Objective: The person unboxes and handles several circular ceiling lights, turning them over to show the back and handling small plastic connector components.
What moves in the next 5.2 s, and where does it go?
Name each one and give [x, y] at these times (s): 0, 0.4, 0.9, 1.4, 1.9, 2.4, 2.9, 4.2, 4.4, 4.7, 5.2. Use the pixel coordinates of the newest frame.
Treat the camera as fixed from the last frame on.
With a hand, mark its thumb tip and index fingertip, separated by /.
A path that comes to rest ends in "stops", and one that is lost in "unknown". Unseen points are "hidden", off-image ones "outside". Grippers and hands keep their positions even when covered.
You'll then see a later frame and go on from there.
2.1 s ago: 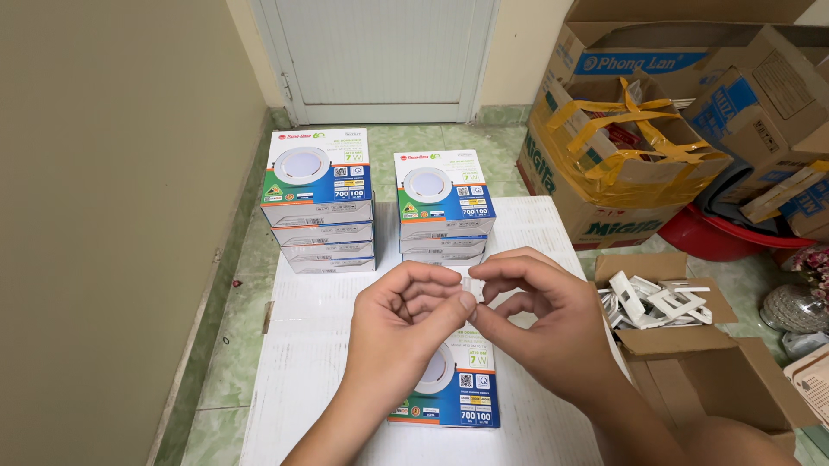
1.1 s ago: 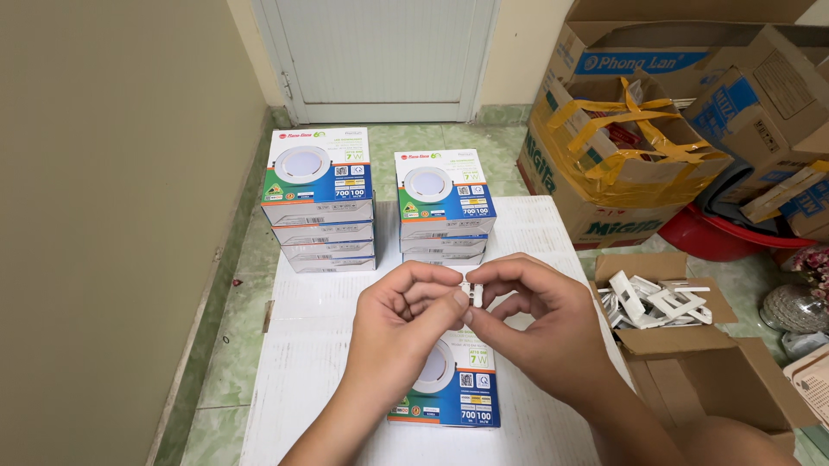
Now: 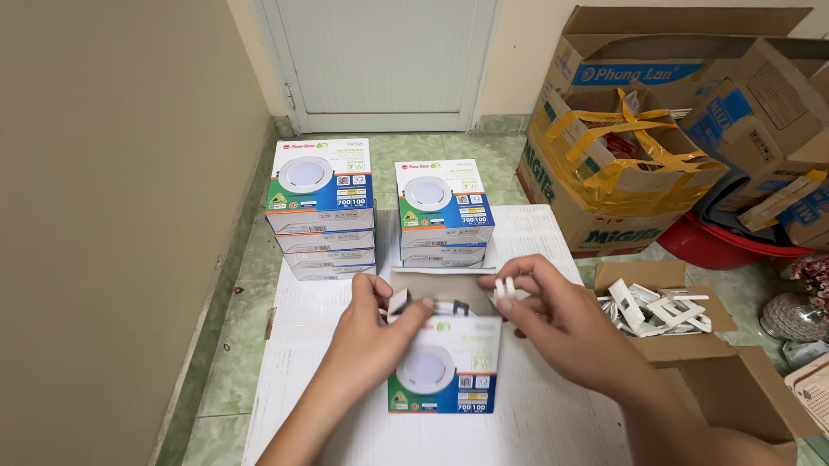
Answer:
small white plastic connector: [505, 290] [506, 356] hidden hidden hidden hidden hidden hidden hidden hidden hidden
single ceiling light box: [444, 349] [447, 377] [451, 376] [453, 383] [453, 383] [446, 367] [509, 178] [460, 187] stops
stack of three ceiling light boxes: [443, 216] [443, 216] [443, 216] [443, 216] [443, 216] [443, 216] [443, 216] [443, 216] [443, 216] [443, 216] [450, 245]
left hand: [426, 302]/[389, 303] [414, 340]/[384, 324] [413, 354]/[401, 324] [428, 425]/[436, 372] [421, 437]/[430, 402] [410, 373]/[405, 338] [424, 295]/[391, 261] [422, 265]/[399, 226] [420, 262]/[398, 226] [412, 248]/[404, 228] [420, 236]/[402, 213]
right hand: [503, 301]/[496, 286] [510, 370]/[498, 355] [525, 353]/[481, 336] [500, 385]/[482, 348] [493, 398]/[490, 388] [477, 401]/[462, 344] [540, 174]/[529, 197] [475, 267]/[476, 239] [475, 266]/[478, 236] [481, 258]/[485, 233] [489, 249]/[505, 209]

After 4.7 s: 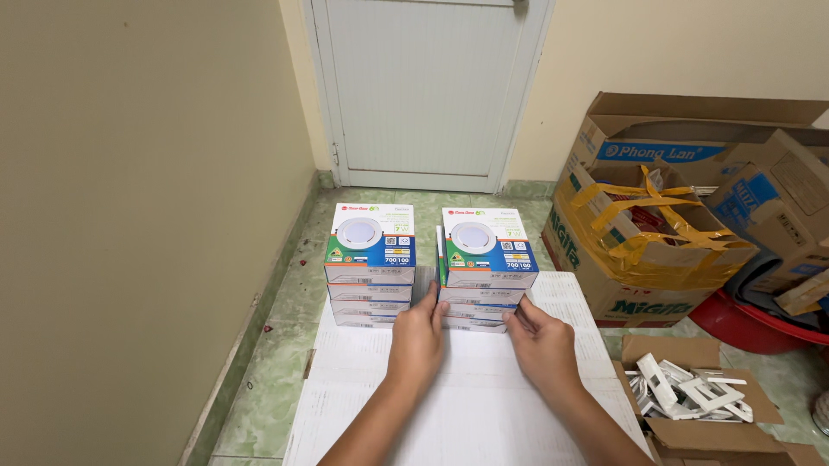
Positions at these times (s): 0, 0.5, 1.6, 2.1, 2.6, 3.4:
single ceiling light box: [488, 249] [488, 249] hidden [520, 281] [247, 311] [237, 388]
stack of three ceiling light boxes: [479, 302] [483, 303] [521, 310] [316, 299] [100, 329] [160, 383]
left hand: [442, 302]/[435, 282] [451, 291]/[435, 269] [583, 302]/[536, 292] [346, 362]/[391, 246] [230, 357]/[211, 326] [243, 410]/[230, 403]
right hand: [506, 316]/[510, 293] [514, 309]/[530, 272] [580, 283]/[557, 275] [539, 299]/[506, 276] [265, 313]/[242, 303] [230, 375]/[222, 355]

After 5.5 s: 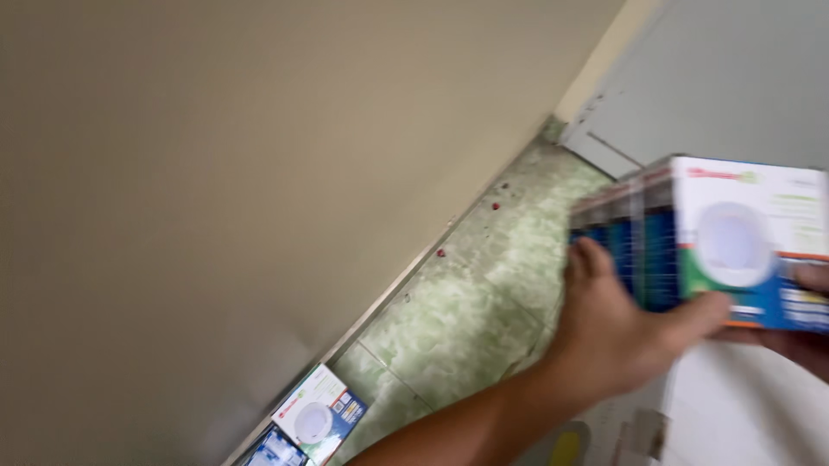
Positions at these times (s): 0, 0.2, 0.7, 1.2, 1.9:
stack of four ceiling light boxes: [706, 246] [536, 250] [413, 288] [400, 312] [353, 349]
left hand: [713, 299]/[588, 240] [545, 296]/[491, 260] [429, 332]/[386, 331] [411, 359]/[372, 361] [407, 390]/[388, 368]
right hand: [747, 265]/[724, 255] [589, 266]/[557, 261] [438, 296]/[425, 303] [416, 324]/[404, 325] [396, 285]/[388, 263]

